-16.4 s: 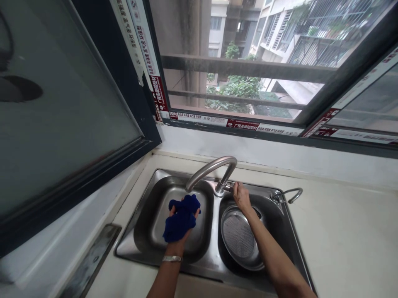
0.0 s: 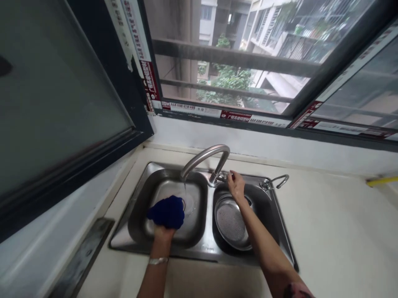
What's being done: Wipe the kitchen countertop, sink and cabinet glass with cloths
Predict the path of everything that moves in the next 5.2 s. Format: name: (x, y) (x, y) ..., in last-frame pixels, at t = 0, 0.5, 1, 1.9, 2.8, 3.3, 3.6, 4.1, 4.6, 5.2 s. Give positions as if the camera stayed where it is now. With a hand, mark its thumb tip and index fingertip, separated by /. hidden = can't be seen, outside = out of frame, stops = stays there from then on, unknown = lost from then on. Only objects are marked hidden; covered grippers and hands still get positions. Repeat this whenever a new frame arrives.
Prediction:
blue cloth: hidden (165, 217) (170, 229) (119, 275) (218, 281) outside (260, 288) (192, 265) (285, 272) (195, 256)
right hand: (231, 172)/(230, 171) (228, 174)/(226, 175) (201, 214)/(196, 207) (127, 290)/(119, 269) outside/(219, 275) outside/(353, 296) outside/(262, 278) (194, 279)/(196, 254) (290, 284)/(282, 262) (197, 259)/(198, 243)

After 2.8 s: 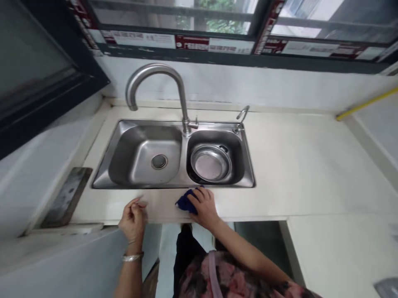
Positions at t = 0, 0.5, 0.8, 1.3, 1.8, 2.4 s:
blue cloth: (187, 201) (287, 203) (222, 203) (163, 193) (241, 189) (168, 189)
left hand: (134, 206)/(137, 200) (141, 202)/(143, 198) (146, 202)/(147, 198) (143, 200)/(143, 196) (148, 201)/(149, 198) (149, 205)/(151, 202)
right hand: (189, 214)/(186, 197) (284, 208)/(291, 197) (220, 214)/(224, 197) (165, 201)/(167, 186) (244, 195)/(241, 184) (170, 191)/(172, 181)

